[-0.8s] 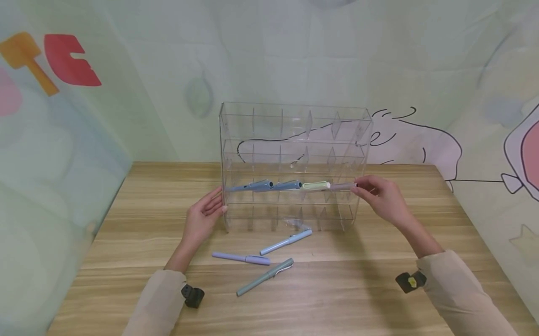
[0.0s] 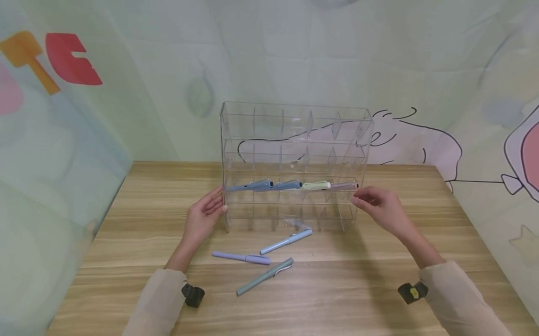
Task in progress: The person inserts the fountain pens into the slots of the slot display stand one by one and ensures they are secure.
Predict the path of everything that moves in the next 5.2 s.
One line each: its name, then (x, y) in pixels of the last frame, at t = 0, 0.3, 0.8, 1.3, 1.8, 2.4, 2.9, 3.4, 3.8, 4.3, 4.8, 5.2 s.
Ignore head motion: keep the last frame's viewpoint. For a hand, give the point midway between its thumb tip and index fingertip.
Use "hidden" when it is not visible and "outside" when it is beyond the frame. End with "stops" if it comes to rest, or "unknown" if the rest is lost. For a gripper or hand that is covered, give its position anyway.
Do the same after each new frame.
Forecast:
grey-green fountain pen: (265, 277) (265, 277) (265, 277) (266, 276) (266, 276) (268, 277) (291, 263) (355, 225) (381, 199) (377, 187) (363, 187) (363, 187)
right hand: (341, 199) (325, 217) (287, 255) (274, 264) (275, 266) (277, 268) (301, 254) (364, 224) (394, 202) (383, 188) (362, 187) (358, 186)

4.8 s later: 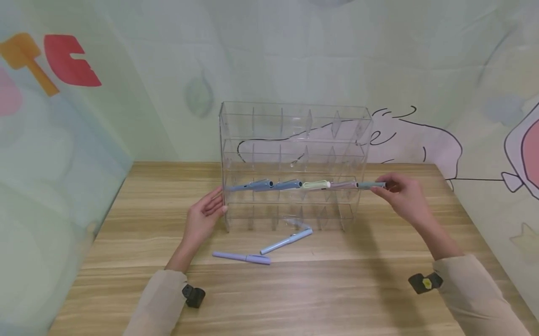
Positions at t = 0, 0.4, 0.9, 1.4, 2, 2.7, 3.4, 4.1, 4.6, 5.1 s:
right hand: (362, 186) (358, 185) (361, 183) (362, 185) (362, 184) (353, 207) (304, 239) (288, 240) (290, 239) (296, 240)

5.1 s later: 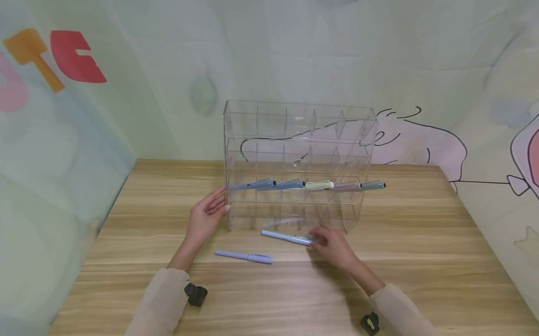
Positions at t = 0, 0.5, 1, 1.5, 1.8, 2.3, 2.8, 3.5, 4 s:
light blue fountain pen: (289, 238) (290, 238) (292, 238) (292, 235) (290, 228) (273, 215) (259, 214) (253, 214) (252, 214)
right hand: (298, 240) (297, 244) (298, 245) (303, 239) (300, 231) (281, 220) (263, 214) (255, 213) (259, 211)

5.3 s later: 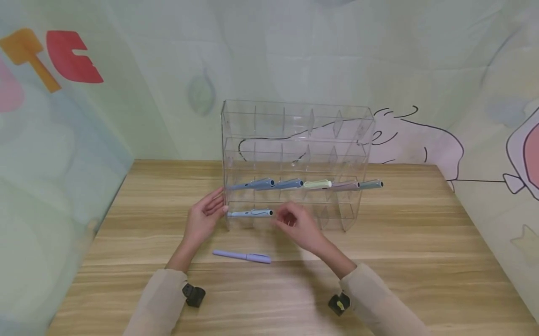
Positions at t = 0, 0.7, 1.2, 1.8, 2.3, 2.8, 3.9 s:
lavender fountain pen: (242, 256) (242, 255) (243, 256) (246, 262) (267, 254) (297, 222) (280, 213)
right hand: (263, 219) (255, 258) (255, 259) (259, 261) (277, 246) (306, 219) (281, 213)

